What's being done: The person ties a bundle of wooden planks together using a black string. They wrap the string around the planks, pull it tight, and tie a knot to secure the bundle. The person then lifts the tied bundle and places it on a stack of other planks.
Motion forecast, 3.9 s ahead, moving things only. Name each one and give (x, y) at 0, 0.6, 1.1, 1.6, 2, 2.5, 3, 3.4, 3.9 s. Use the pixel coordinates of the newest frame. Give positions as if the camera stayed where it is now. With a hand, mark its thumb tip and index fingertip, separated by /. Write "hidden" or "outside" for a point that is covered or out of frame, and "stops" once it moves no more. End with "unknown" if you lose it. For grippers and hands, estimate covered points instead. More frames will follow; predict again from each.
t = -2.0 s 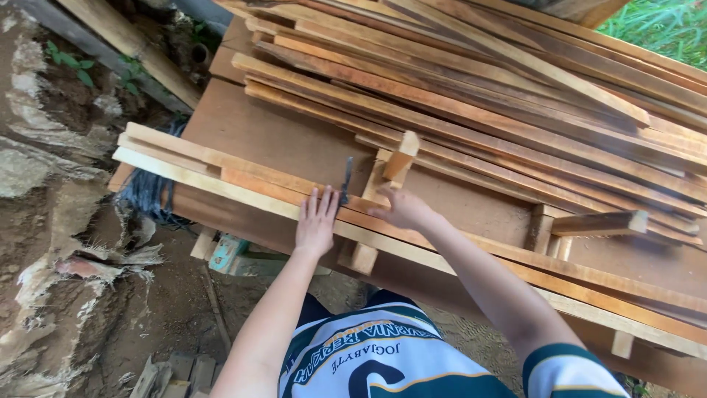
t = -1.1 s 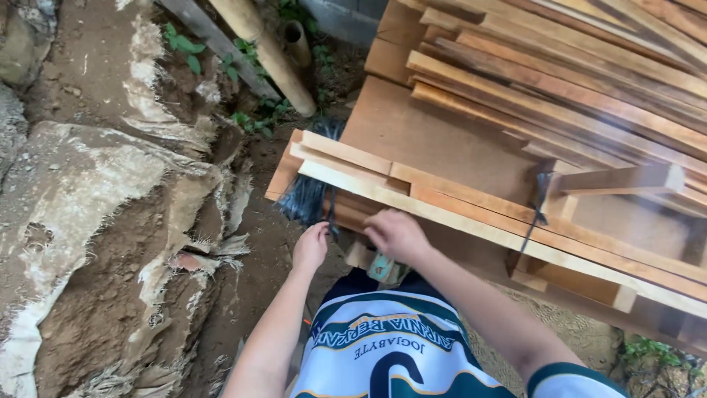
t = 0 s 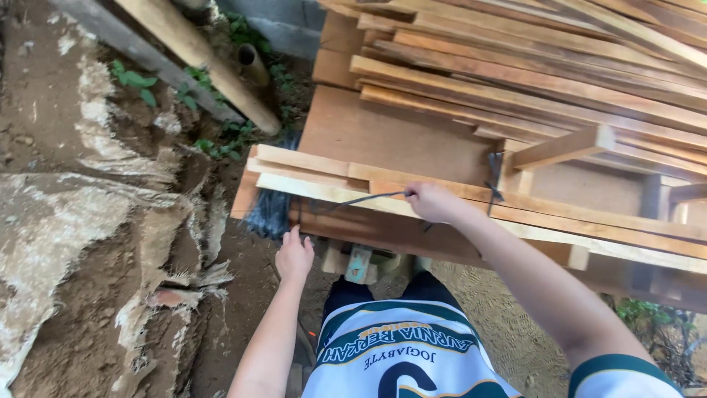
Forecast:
black string: (381, 196) (582, 226) (638, 245) (651, 248) (702, 282) (695, 285) (686, 282) (672, 283) (679, 285)
left hand: (308, 242)/(298, 228) (527, 215)/(529, 209) (639, 279)/(596, 264) (642, 276)/(629, 282) (650, 255)/(634, 249) (679, 267)/(623, 253) (652, 241)/(604, 246) (655, 239)/(607, 243) (617, 244)/(575, 243)
right hand: (409, 199)/(407, 201) (600, 226)/(600, 248) (633, 261)/(607, 281) (643, 266)/(623, 259) (671, 291)/(667, 300) (682, 268)/(630, 275) (672, 268)/(618, 280) (648, 271)/(605, 279) (650, 266)/(618, 274)

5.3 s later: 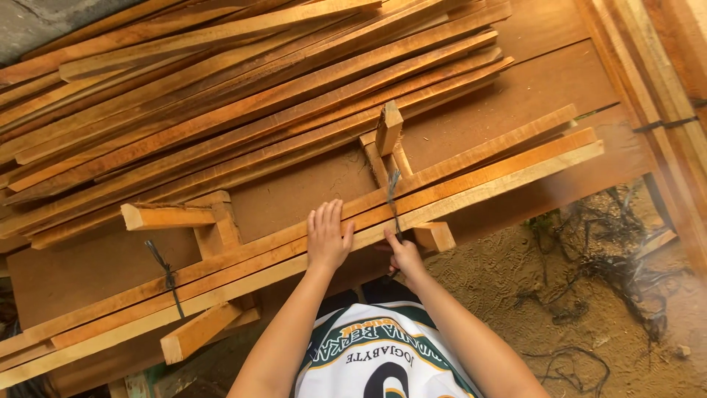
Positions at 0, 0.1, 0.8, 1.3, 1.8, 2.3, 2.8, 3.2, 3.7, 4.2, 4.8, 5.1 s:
black string: (394, 214) (393, 226) (347, 258) (349, 191) (360, 187) (348, 185) (367, 206) (366, 206) (373, 209) (355, 198) (348, 191) (349, 188)
left hand: (352, 223)/(341, 202) (348, 235)/(332, 211) (323, 231)/(309, 215) (332, 203)/(322, 212) (362, 198)/(357, 206) (349, 170)/(353, 184) (341, 172)/(349, 184) (329, 191)/(312, 193) (354, 207)/(345, 206) (349, 187)/(346, 194) (342, 173)/(343, 179) (344, 173)/(343, 178)
right hand: (387, 230)/(389, 248) (385, 247)/(389, 251) (360, 262)/(360, 259) (380, 243)/(371, 248) (370, 252)/(369, 258) (370, 246)/(370, 248) (362, 182)/(359, 182) (361, 191)/(355, 192) (361, 187)/(354, 188) (361, 194)/(355, 193) (355, 195)/(362, 187) (350, 188)/(357, 194)

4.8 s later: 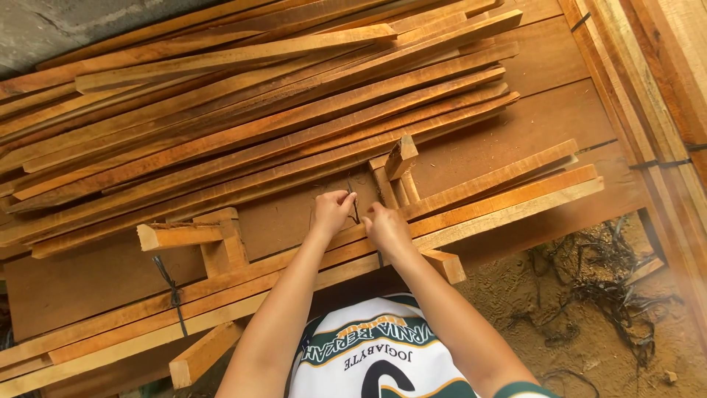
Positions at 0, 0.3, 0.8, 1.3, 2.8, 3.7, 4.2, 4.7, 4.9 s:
black string: (358, 216) (359, 213) (367, 223) (367, 227) (355, 210) (360, 209) (357, 212) (354, 212) (352, 206)
left hand: (353, 197)/(353, 203) (356, 198)/(354, 203) (363, 220)/(363, 222) (353, 202)/(361, 212) (355, 206)/(359, 210) (357, 232)/(343, 218) (358, 281)/(348, 227) stops
right hand: (366, 221)/(372, 212) (360, 213)/(366, 218) (361, 207)/(365, 223) (367, 206)/(364, 205) (361, 210)/(361, 211) (361, 209)/(367, 218) (360, 213)/(367, 218) (356, 210)/(364, 218) (355, 204)/(364, 213)

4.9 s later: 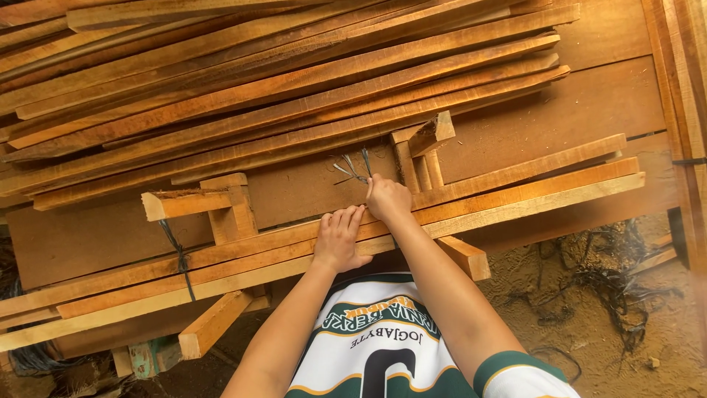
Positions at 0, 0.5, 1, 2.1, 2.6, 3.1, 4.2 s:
left hand: (369, 257)/(362, 206) (365, 217)/(363, 204) (368, 187)/(371, 189) (370, 188)/(376, 193) (379, 185)/(381, 187) (377, 177)/(375, 194) (377, 192)/(377, 190)
right hand: (368, 181)/(377, 190) (369, 180)/(376, 189) (371, 175)/(370, 175) (371, 203)/(371, 204) (372, 194)/(370, 202) (376, 188)/(371, 202) (382, 202)/(373, 188)

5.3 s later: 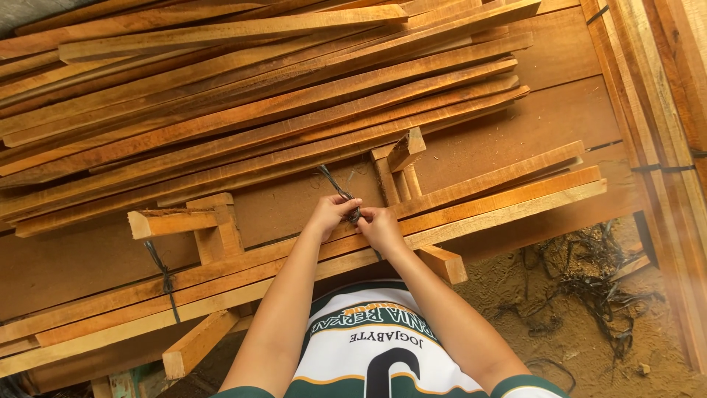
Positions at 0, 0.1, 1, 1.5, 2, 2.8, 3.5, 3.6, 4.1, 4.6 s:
black string: (355, 214) (355, 214) (360, 198) (351, 208) (357, 208) (362, 214) (360, 216) (361, 212) (361, 212) (355, 209)
left hand: (361, 203)/(356, 201) (360, 203)/(356, 201) (369, 185)/(367, 198) (348, 188)/(353, 200) (366, 195)/(362, 211) (358, 202)/(359, 216) (361, 198)/(363, 211) (361, 197)/(364, 210) (361, 194)/(364, 205) (354, 198)/(358, 209)
right hand: (361, 223)/(357, 216) (362, 223)/(358, 215) (364, 201)/(362, 211) (361, 226)/(364, 228) (360, 222)/(365, 226) (365, 218)/(368, 224) (363, 221)/(367, 225) (365, 219)/(369, 225) (360, 229)/(364, 235) (356, 228)/(361, 231)

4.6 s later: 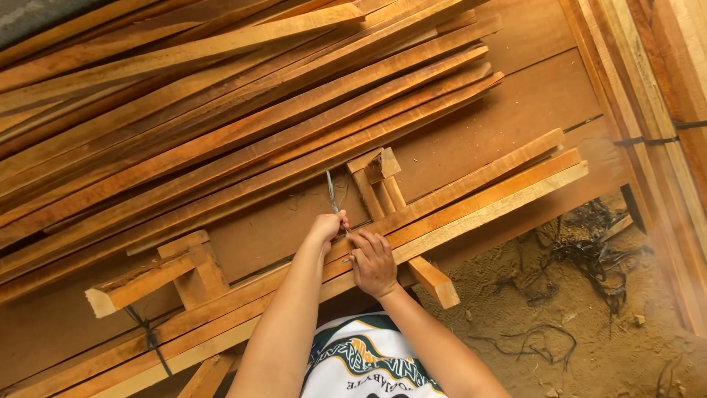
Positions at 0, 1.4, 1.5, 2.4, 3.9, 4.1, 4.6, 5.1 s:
black string: (344, 227) (349, 234) (350, 235) (349, 227) (352, 240) (355, 239) (349, 238) (348, 235)
left hand: (342, 211)/(347, 221) (345, 207)/(350, 216) (345, 207)/(350, 215) (345, 202)/(350, 212) (354, 209)/(351, 223) (360, 235)/(358, 234) (343, 219)/(349, 231) (340, 214)/(346, 222)
right hand: (348, 254)/(353, 255) (357, 251)/(367, 249) (358, 249)/(366, 249) (354, 233)/(360, 237) (348, 260)/(355, 266) stops

